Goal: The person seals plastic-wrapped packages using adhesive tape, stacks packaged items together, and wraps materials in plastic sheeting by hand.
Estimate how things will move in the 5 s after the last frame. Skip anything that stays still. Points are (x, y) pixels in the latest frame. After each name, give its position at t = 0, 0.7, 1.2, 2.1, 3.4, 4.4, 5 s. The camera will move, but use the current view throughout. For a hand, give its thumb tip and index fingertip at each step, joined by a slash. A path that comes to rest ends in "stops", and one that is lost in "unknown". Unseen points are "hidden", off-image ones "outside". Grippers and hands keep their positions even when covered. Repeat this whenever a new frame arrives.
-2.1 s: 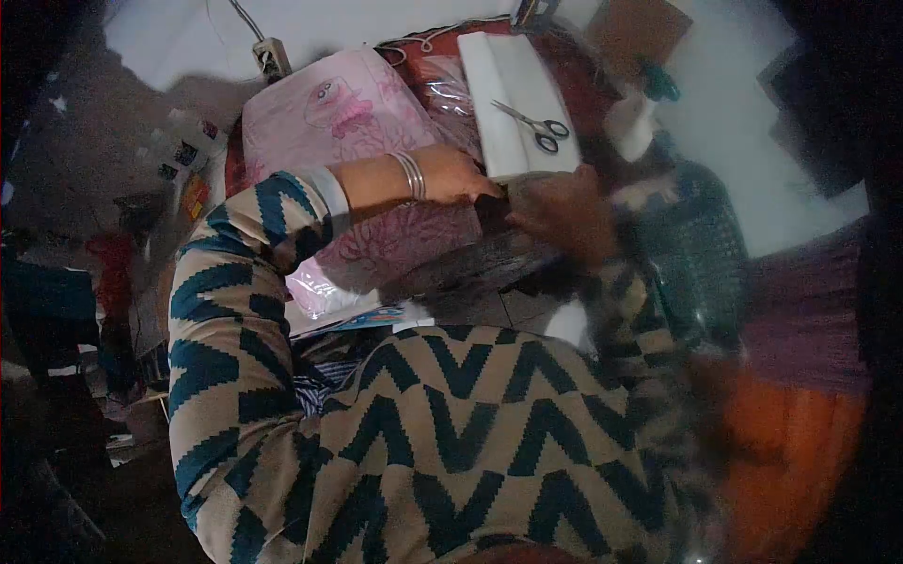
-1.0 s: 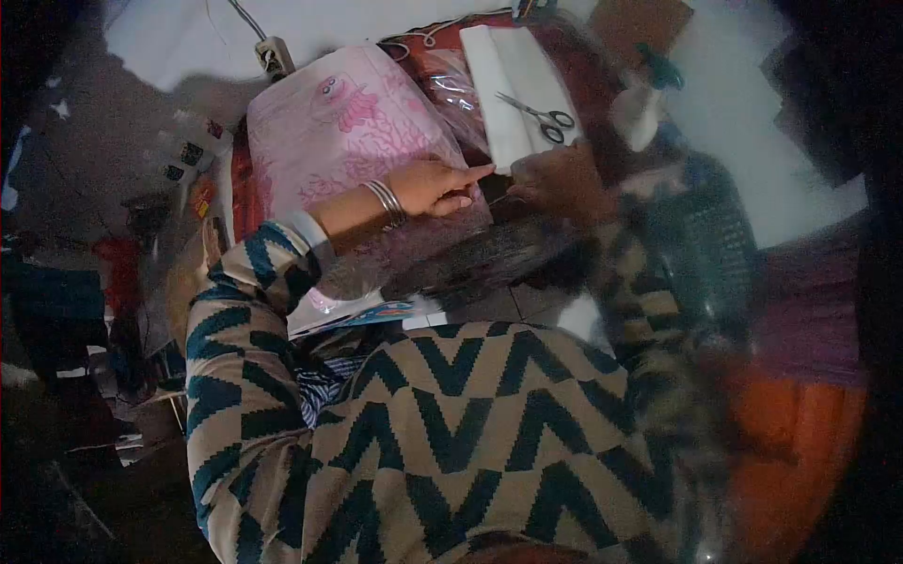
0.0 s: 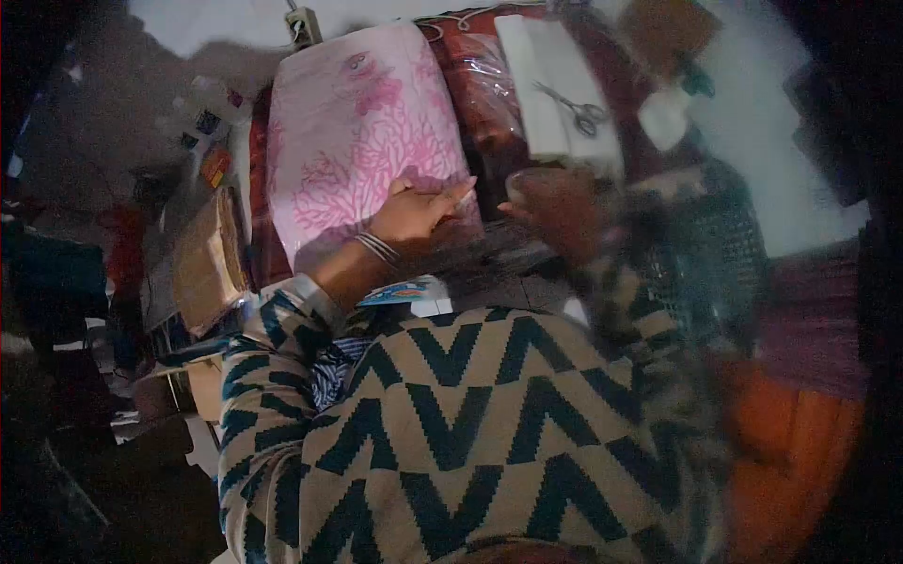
black-handled scissors: (573, 107) (573, 107) (573, 107) (573, 107) (573, 107) (574, 103) (546, 115)
left hand: (455, 227)/(471, 182) (464, 211)/(456, 156) (447, 265)/(454, 228) (354, 249)/(330, 215) (384, 250)/(369, 217) (400, 338)/(403, 329) (508, 223)/(502, 216)
right hand: (506, 210)/(521, 192) (503, 203)/(515, 186) (504, 202)/(515, 190) (503, 209)/(519, 198) (588, 200)/(596, 179) (582, 128)/(589, 124) (599, 123)/(598, 94)

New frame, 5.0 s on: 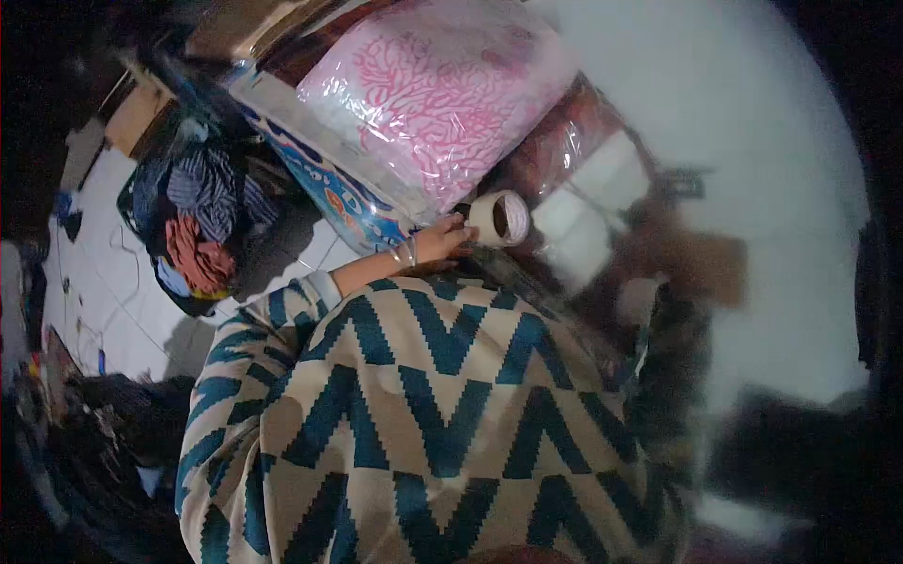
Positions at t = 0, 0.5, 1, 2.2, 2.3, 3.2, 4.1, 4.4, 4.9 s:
roll of clear tape: (498, 220) (505, 223) (505, 226) (511, 231) (511, 231) (508, 235) (453, 253) (345, 267) (316, 295)
black-handled scissors: (578, 209) (549, 176) (527, 163) (501, 180) (501, 180) (494, 188) (580, 216) (563, 223) (566, 213)
left hand: (470, 227)/(470, 222) (489, 215)/(486, 212) (489, 224)/(489, 205) (487, 216)/(495, 209) (487, 217)/(492, 208) (487, 217)/(494, 211) (441, 242)/(446, 234) (337, 262)/(339, 252) (309, 290)/(310, 283)
right hand: (613, 243)/(634, 230) (576, 193)/(575, 167) (561, 165)/(565, 142) (533, 160)/(531, 155) (533, 161)/(532, 156) (526, 165)/(528, 159) (586, 225)/(595, 213) (558, 220)/(568, 216) (478, 214)/(473, 210)

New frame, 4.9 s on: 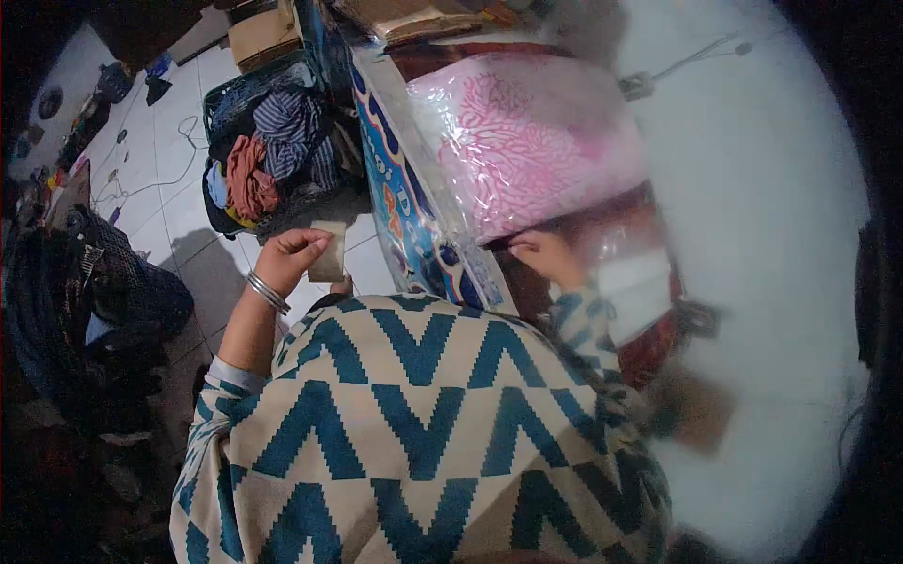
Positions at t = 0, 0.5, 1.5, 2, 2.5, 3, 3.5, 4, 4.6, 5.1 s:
roll of clear tape: (327, 251) (353, 209) (337, 138) (306, 52) (247, 88) (267, 80) (347, 85) (332, 122) (343, 157) (335, 155)
black-handled scissors: (514, 210) (414, 111) stops
left hand: (322, 241)/(327, 237) (349, 194)/(354, 194) (343, 99)/(348, 105) (291, 48)/(295, 44) (251, 73)/(254, 67) (280, 49)/(283, 46) (338, 54)/(344, 51) (332, 83)/(338, 84) (352, 124)/(361, 123) (333, 114)/(337, 114)
right hand: (510, 257)/(509, 251) (502, 257)/(504, 249) (322, 157)/(338, 148) (376, 55)/(381, 49) (406, 98)/(425, 99) (374, 83)/(382, 62) (357, 131)/(405, 110) (319, 136)/(329, 125) (322, 170)/(337, 163) (322, 177)/(338, 169)

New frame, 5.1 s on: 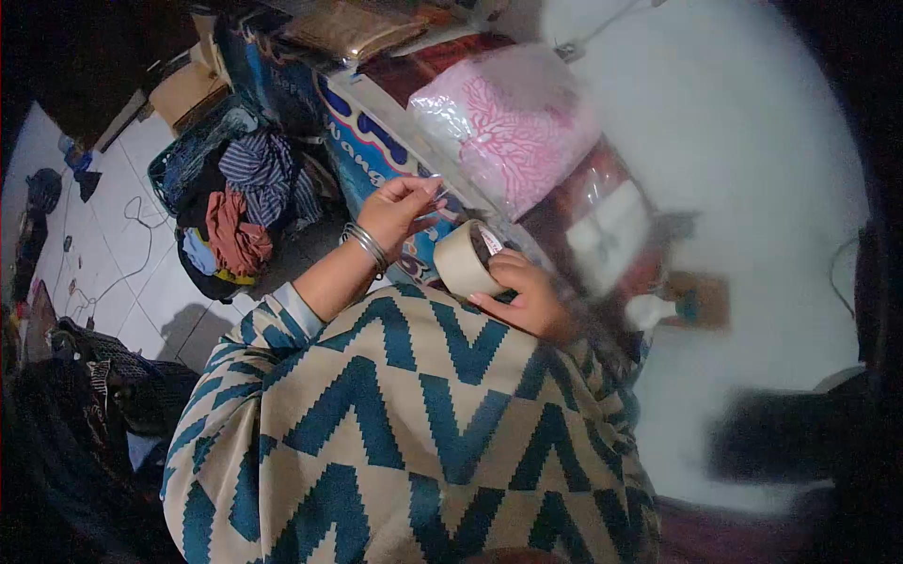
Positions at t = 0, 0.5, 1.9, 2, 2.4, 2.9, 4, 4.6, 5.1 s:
roll of clear tape: (470, 261) (452, 258) (482, 247) (483, 247) (483, 249) (482, 249) (477, 231) (485, 235) (486, 233)
left hand: (430, 189)/(432, 186) (398, 203)/(396, 199) (439, 140)/(439, 134) (441, 142)/(442, 135) (440, 138)/(440, 133) (438, 135)/(437, 133) (441, 131)/(440, 127) (447, 132)/(447, 129) (449, 129)/(448, 129)
right hand: (472, 302)/(488, 285) (461, 287)/(475, 274) (476, 273)/(494, 231) (471, 272)/(494, 245) (469, 272)/(488, 258) (467, 279)/(489, 262) (463, 245)/(488, 232) (471, 256)/(493, 239) (474, 251)/(498, 235)

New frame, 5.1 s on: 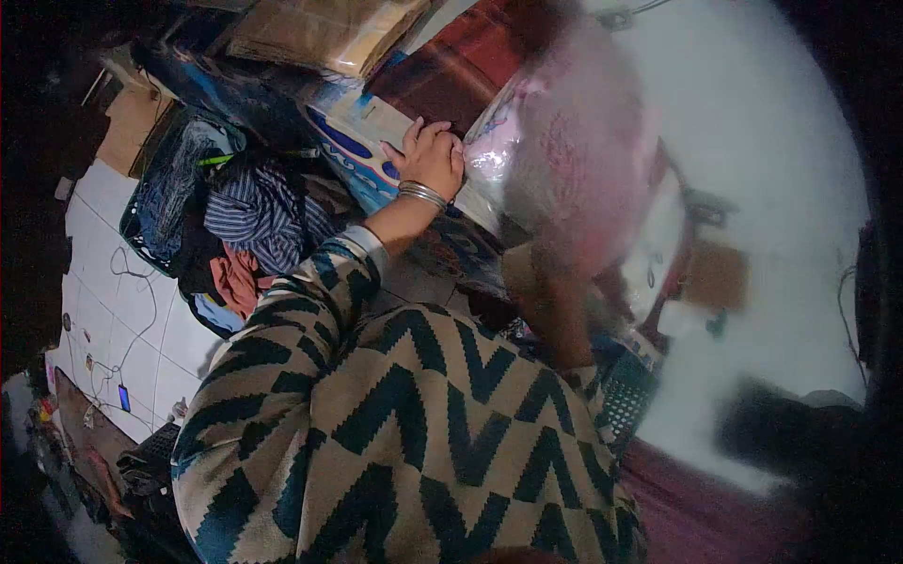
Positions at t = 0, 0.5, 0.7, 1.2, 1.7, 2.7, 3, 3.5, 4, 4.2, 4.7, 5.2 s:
roll of clear tape: (522, 271) (522, 271) (520, 270) (519, 271) (517, 271) (529, 268) (543, 269) (565, 278) (607, 295) (606, 290) (611, 286) (599, 298)
left hand: (457, 148)/(454, 145) (452, 149)/(444, 128) (450, 176)/(450, 149) (468, 180)/(448, 139) (461, 165)/(443, 127) (491, 202)/(528, 193) (492, 195)/(522, 187) (495, 197)/(525, 195) (495, 192)/(523, 191) (495, 192)/(522, 192) (498, 194)/(521, 191) (502, 195)/(524, 192)
right hand: (514, 291)/(533, 271) (516, 292)/(534, 257) (511, 291)/(530, 279) (508, 293)/(529, 271) (509, 294)/(528, 269) (525, 290)/(539, 274) (540, 284)/(556, 253) (560, 296)/(574, 273) (596, 297)/(613, 288) (599, 293)/(615, 287) (604, 285)/(615, 277) (589, 306)/(604, 295)

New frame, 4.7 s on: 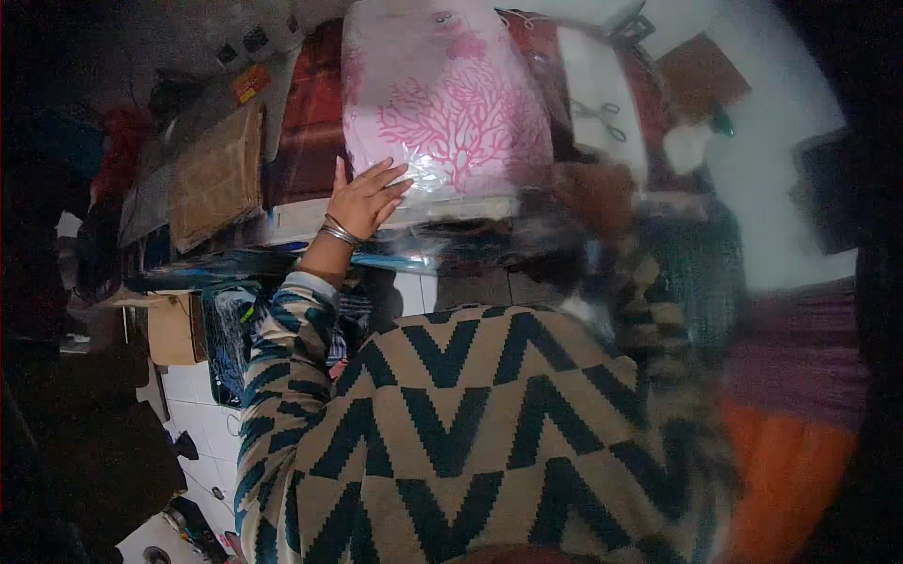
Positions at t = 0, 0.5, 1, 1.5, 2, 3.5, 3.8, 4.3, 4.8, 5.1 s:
roll of clear tape: (567, 182) (567, 201) (584, 201) (594, 168) (595, 168) (580, 170) (581, 172) (579, 172) stops
left hand: (395, 201)/(409, 183) (397, 201)/(411, 182) (396, 200)/(408, 181) (400, 200)/(410, 182) (404, 197)/(410, 180) (483, 183)/(495, 149) (489, 186)/(501, 155) (371, 191)/(350, 159) (526, 190)/(545, 164) (555, 171)/(571, 142)
right hand: (558, 188)/(566, 171) (560, 218)/(573, 194) (588, 227)/(592, 198) (588, 182)/(606, 171) (588, 177)/(599, 169) (571, 173)/(582, 169) (570, 175)/(582, 170) (564, 178)/(576, 166) (564, 177)/(569, 168) (568, 173)/(577, 165)

